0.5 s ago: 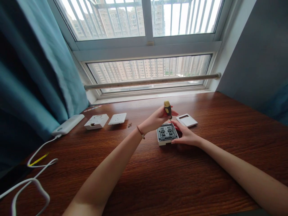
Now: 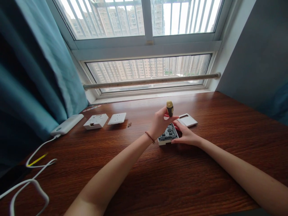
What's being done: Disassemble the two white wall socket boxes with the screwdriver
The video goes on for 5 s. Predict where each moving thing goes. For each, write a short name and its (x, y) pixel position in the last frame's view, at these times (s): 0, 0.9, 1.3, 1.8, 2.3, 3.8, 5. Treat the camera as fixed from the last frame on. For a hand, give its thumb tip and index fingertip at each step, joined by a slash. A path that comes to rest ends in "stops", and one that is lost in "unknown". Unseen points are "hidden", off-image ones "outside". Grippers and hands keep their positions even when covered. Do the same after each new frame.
yellow and black screwdriver: (171, 113) (166, 115) (166, 112) (166, 113) (168, 113) (165, 113) (165, 114)
left hand: (177, 117)/(173, 113) (176, 117)/(172, 115) (173, 115)/(170, 108) (174, 115)/(168, 111) (173, 118)/(170, 113) (173, 117)/(171, 109) (173, 117)/(168, 109)

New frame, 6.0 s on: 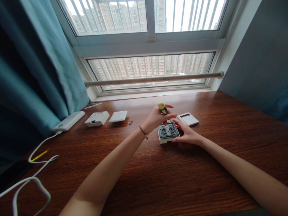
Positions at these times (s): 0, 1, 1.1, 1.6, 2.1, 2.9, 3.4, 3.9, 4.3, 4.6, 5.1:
yellow and black screwdriver: (165, 112) hidden hidden (156, 106) (152, 119) (156, 115) (171, 117) (136, 115) (136, 118) (136, 118) (157, 112)
small dark screw: hidden hidden hidden hidden hidden (174, 123) (176, 123) hidden hidden hidden (134, 122)
left hand: (177, 116)/(174, 109) (175, 120)/(176, 113) (175, 120)/(176, 114) (165, 105)/(162, 110) (162, 122)/(157, 122) (165, 122)/(159, 123) (177, 126)/(175, 127) (139, 121)/(137, 121) (136, 124)/(134, 122) (137, 125)/(134, 122) (155, 115)/(153, 115)
right hand: (174, 141)/(170, 120) (174, 141)/(170, 120) (173, 141)/(170, 120) (174, 141)/(170, 120) (175, 129)/(174, 128) (175, 124)/(174, 125) (177, 122)/(174, 123) (182, 123)/(179, 123) stops

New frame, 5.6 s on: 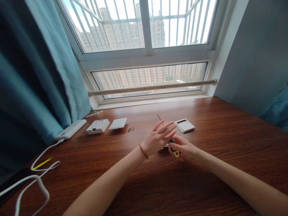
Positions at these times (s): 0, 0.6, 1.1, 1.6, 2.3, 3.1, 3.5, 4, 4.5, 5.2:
yellow and black screwdriver: (171, 142) (200, 125) (197, 126) stops
dark grey switch module: (165, 136) (165, 136) (164, 136) (164, 136) (170, 147) (181, 136) (174, 147) (173, 149) stops
white socket back box: (165, 145) (165, 145) (166, 145) (165, 145) (164, 135) (156, 128) (150, 129) (150, 131) (158, 137) (171, 135)
left hand: (170, 137)/(176, 132) (161, 142)/(157, 125) (162, 146)/(159, 129) (162, 146)/(159, 130) (170, 165)/(165, 138) (159, 136)/(145, 121) (156, 133)/(140, 120) (160, 139)/(141, 121) (164, 146)/(154, 129) (170, 152)/(157, 131)
right hand: (168, 143)/(165, 141) (200, 124)/(198, 123) (199, 128)/(198, 127) (191, 128)/(192, 120) (176, 155)/(173, 133) (183, 146)/(180, 127) (179, 160)/(173, 136) (179, 162)/(173, 136) (177, 156)/(175, 130) (177, 143)/(174, 136)

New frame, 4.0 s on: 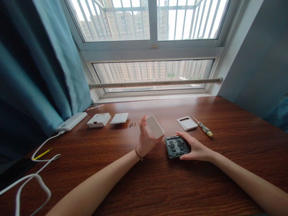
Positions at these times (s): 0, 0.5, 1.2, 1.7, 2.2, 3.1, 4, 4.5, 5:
white socket back box: (154, 127) (162, 133) (177, 133) (132, 124) (84, 138) (88, 134) stops
white rocker switch cover: (186, 124) (186, 124) (186, 124) (186, 124) (186, 124) (186, 124) (186, 123) (179, 131) (173, 145)
left hand: (163, 135)/(145, 117) (167, 143)/(159, 125) (174, 149)/(162, 128) (135, 138)/(116, 122) (87, 142)/(71, 137) (107, 141)/(83, 125) (175, 163)/(172, 134) (174, 162)/(172, 134) (170, 146)/(168, 134)
right hand: (182, 159)/(176, 133) (181, 154)/(179, 128) (183, 141)/(178, 133) (190, 136)/(188, 129) (188, 136)/(185, 130) (188, 132)/(187, 130) (189, 130)/(182, 120) (181, 140)/(177, 121) (175, 158)/(171, 134)

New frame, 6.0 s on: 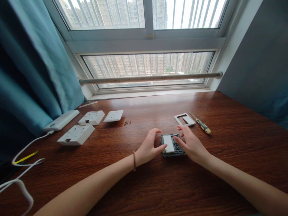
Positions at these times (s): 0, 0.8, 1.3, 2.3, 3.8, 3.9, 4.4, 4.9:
left hand: (166, 145)/(163, 133) (165, 139)/(167, 137) (165, 140)/(166, 140) (164, 139)/(164, 136) (160, 135)/(157, 132) (159, 136)/(155, 130) (158, 137)/(157, 131) (158, 138)/(158, 131)
right hand: (174, 138)/(175, 127) (169, 146)/(172, 130) (168, 148)/(173, 131) (169, 145)/(172, 131) (187, 123)/(187, 119) (189, 123)/(189, 118) stops

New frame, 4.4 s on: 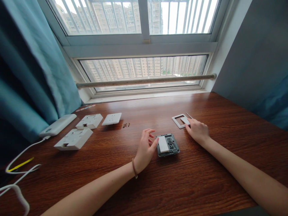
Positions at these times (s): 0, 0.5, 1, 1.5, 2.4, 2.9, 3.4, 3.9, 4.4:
white rocker switch cover: (185, 121) (185, 121) (166, 134) (165, 144) (170, 142) (169, 144) (169, 144) (168, 147) (169, 147)
left hand: (157, 138)/(156, 132) (157, 139)/(157, 132) (160, 139)/(161, 137) (161, 141)/(163, 144) (161, 141)/(158, 135) (164, 142)/(159, 132) (167, 148)/(161, 133) (168, 148)/(161, 136) (168, 148)/(161, 136)
right hand: (187, 124)/(187, 120) (187, 124)/(187, 120) (175, 141)/(170, 132) (170, 145)/(169, 141) (172, 141)/(175, 140) (168, 145)/(170, 138) (169, 144)/(171, 138) (170, 141)/(170, 141) (169, 141)/(170, 140)

